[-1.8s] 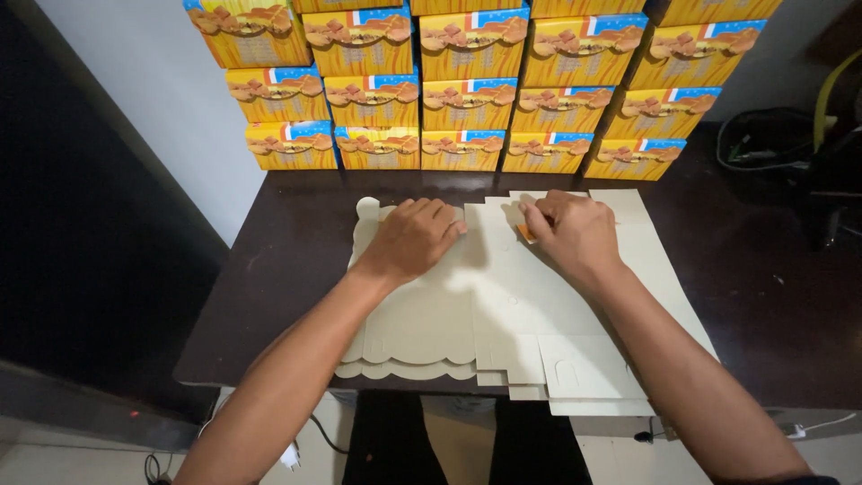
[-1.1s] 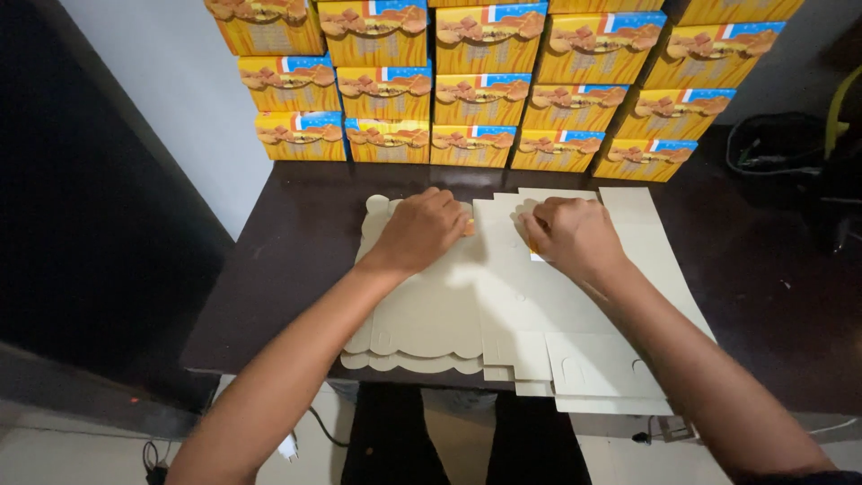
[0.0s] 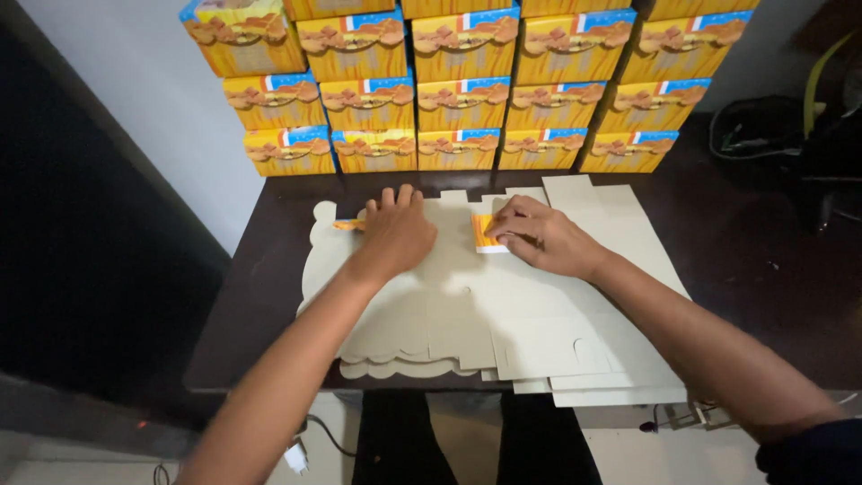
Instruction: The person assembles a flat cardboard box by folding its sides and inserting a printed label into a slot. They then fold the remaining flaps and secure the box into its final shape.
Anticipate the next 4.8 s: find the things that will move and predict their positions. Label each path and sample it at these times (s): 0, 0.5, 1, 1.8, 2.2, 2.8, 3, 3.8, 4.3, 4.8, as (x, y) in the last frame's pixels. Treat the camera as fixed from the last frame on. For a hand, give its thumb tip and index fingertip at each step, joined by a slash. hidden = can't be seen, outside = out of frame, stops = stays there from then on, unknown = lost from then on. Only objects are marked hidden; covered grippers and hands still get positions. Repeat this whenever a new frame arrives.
left hand: (424, 228)/(416, 200) (450, 215)/(446, 186) (480, 211)/(472, 208) (521, 274)/(493, 217) (521, 275)/(493, 216) (439, 187)/(402, 211) (439, 189)/(400, 220) (368, 189)/(353, 215) (373, 206)/(356, 226) (374, 206)/(342, 225)
right hand: (499, 237)/(490, 237) (523, 210)/(519, 175) (535, 216)/(547, 172) (550, 218)/(551, 219) (560, 205)/(550, 202) (560, 210)/(548, 211) stops

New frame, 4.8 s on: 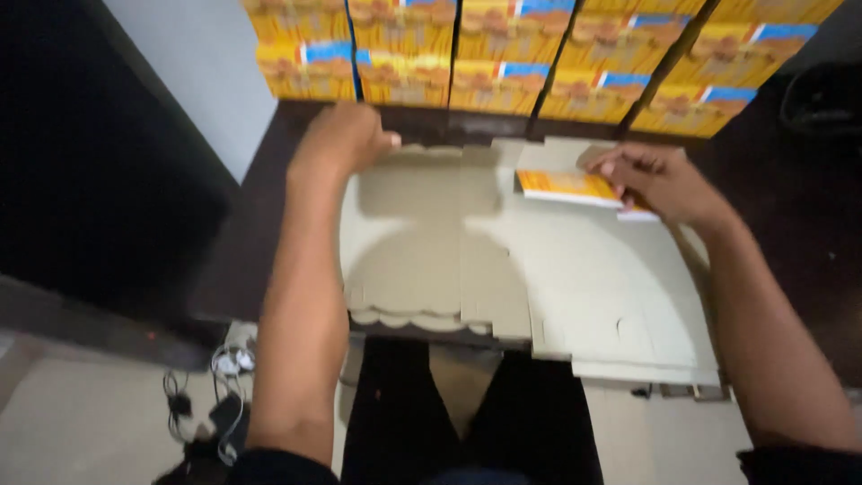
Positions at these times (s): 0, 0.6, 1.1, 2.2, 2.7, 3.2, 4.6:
die-cut cardboard box blank with yellow printed side: (509, 232) (504, 232) (507, 228) (511, 225) (518, 203) (524, 198) (512, 202)
left hand: (399, 142)/(362, 159) (361, 119)/(339, 153) (363, 115)/(325, 130) (355, 156)/(368, 137) (379, 117)/(376, 102) (388, 64)/(410, 58) (369, 95)/(356, 66)
right hand: (608, 168)/(593, 173) (602, 167)/(588, 172) (605, 166)/(590, 168) (607, 164)/(592, 166) (623, 185)/(608, 147) (630, 148)/(630, 153) (663, 151)/(650, 148)

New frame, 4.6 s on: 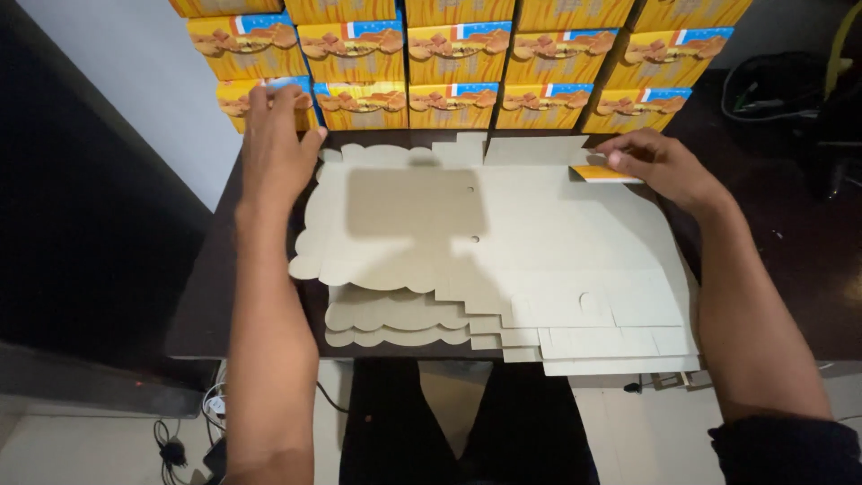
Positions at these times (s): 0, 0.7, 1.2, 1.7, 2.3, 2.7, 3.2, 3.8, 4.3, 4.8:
die-cut cardboard box blank with yellow printed side: (475, 216) (477, 227) (478, 221) (480, 214) (474, 223) (479, 220) (478, 220) (477, 219) (476, 218) (507, 206)
left hand: (323, 129)/(307, 103) (546, 348)/(563, 270) (554, 314)/(550, 284) (527, 235)/(574, 203) (567, 281)/(589, 272) (637, 358)/(630, 274) (648, 313)/(662, 278) (657, 305)/(657, 253) (661, 316)/(667, 260) (578, 307)/(627, 153)
right hand: (608, 155)/(597, 153) (611, 172)/(600, 169) (609, 174)/(599, 169) (618, 163)/(600, 161) (613, 166)/(599, 162) (614, 166)/(604, 158) (612, 163)/(601, 159) (611, 160)/(597, 159) (598, 183)/(587, 159) (664, 156)/(660, 159)

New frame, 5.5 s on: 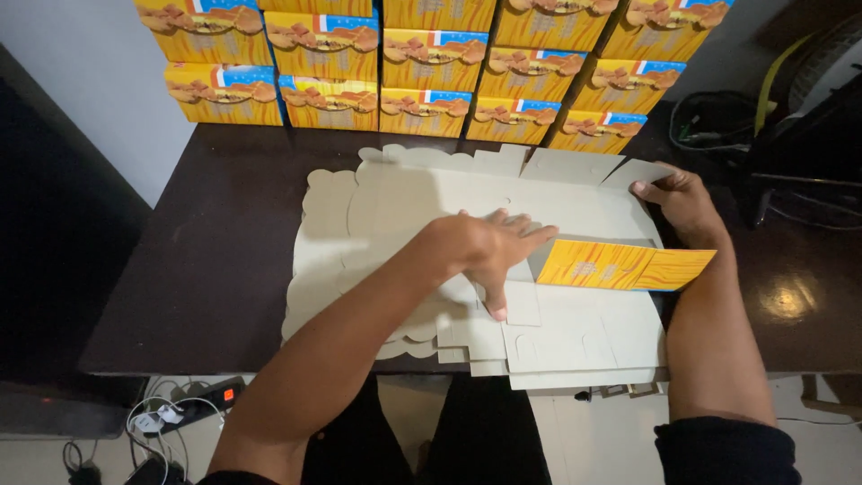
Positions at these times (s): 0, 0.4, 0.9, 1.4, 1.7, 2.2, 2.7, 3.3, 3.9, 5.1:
die-cut cardboard box blank with yellow printed side: (512, 222) (519, 216) (516, 219) (515, 218) (521, 207) (520, 203) (519, 203) (519, 202) (516, 202) (538, 198)
left hand: (497, 321)/(554, 224) (512, 278)/(544, 238) (483, 248)/(519, 226) (469, 301)/(511, 205) (448, 281)/(491, 203) (440, 252)/(461, 219) (449, 223)/(476, 199) (438, 219)/(459, 182) (384, 223)/(415, 166) (448, 273)/(462, 198)

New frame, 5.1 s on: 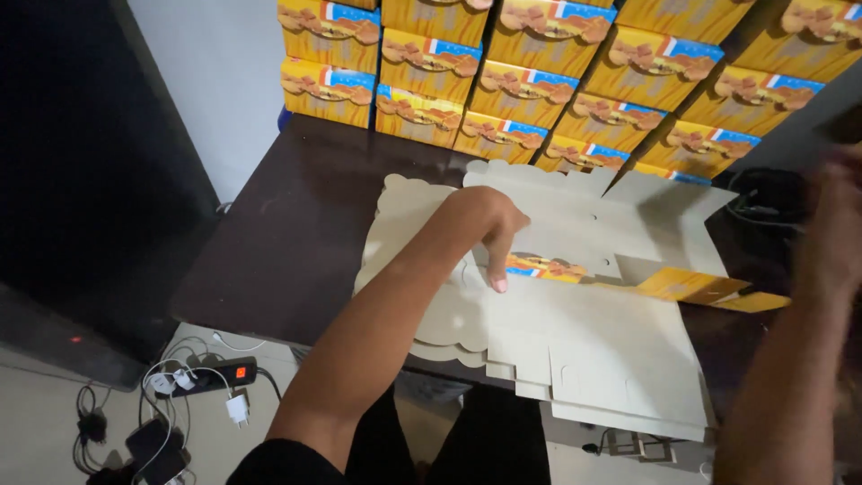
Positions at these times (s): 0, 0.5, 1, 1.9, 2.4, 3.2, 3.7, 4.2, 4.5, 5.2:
die-cut cardboard box blank with yellow printed side: (601, 240) (598, 232) (613, 242) (605, 256) (573, 297) (577, 363) (561, 341) (550, 327) (549, 319) (543, 308)
left hand: (501, 294)/(521, 226) (480, 303)/(506, 239) (497, 271)/(502, 240) (489, 210)/(485, 180) (466, 221)/(470, 222) (422, 478)/(462, 405) outside (485, 466)/(476, 480) (492, 467)/(485, 464) (516, 442)/(492, 446)

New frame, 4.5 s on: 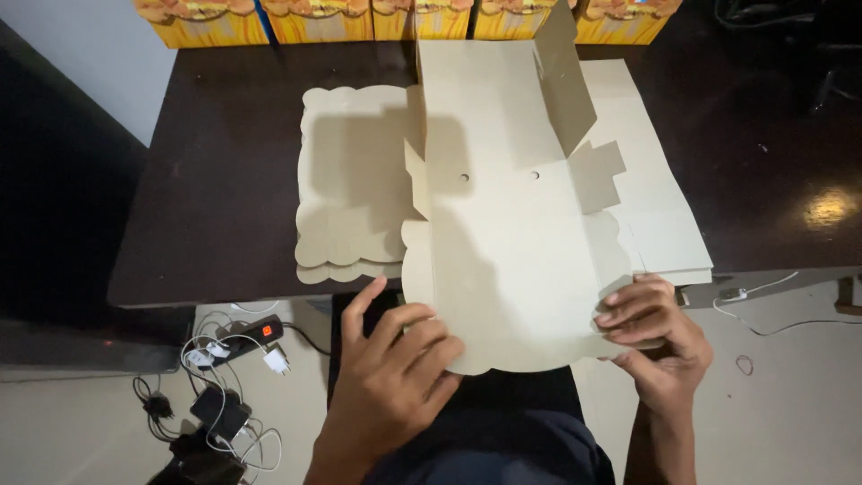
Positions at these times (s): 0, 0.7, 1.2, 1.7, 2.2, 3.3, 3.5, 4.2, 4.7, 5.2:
die-cut cardboard box blank with yellow printed side: (502, 193) (497, 182) (494, 182) (506, 183) (507, 181) (486, 191) (487, 199) (485, 223) (479, 226) (486, 238)
left hand: (463, 352)/(455, 352) (493, 323)/(469, 333) (492, 324)/(478, 329) (511, 341)/(526, 326) (514, 341)/(520, 328) (456, 364)/(471, 347) (444, 366)/(454, 325) (433, 334)/(456, 321) (419, 326)/(442, 306) (421, 342)/(441, 315)
right hand: (605, 352)/(617, 345) (586, 321)/(597, 318) (571, 308)/(562, 311) (581, 305)/(560, 300) (588, 309)/(554, 304) (572, 333)/(582, 302) (583, 342)/(594, 339) (619, 368)/(647, 335) (611, 329)/(571, 303) (639, 346)/(588, 314)

